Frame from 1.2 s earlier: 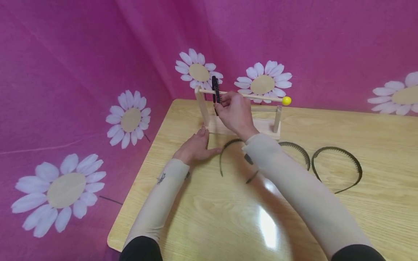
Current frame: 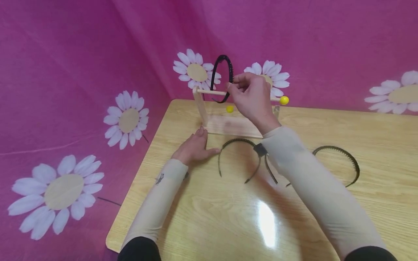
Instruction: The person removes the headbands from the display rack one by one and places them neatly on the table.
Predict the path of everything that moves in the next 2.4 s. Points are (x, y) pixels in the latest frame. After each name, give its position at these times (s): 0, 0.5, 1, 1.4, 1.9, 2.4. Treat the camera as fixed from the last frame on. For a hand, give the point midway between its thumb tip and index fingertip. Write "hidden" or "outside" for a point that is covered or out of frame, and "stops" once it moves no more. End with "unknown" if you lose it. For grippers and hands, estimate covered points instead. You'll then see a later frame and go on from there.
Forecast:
black toothed headband: (222, 78) (226, 72) (244, 70) (258, 74) (287, 82) (315, 91)
right hand: (231, 85) (237, 80) (260, 77) (276, 80) (311, 85) (343, 92)

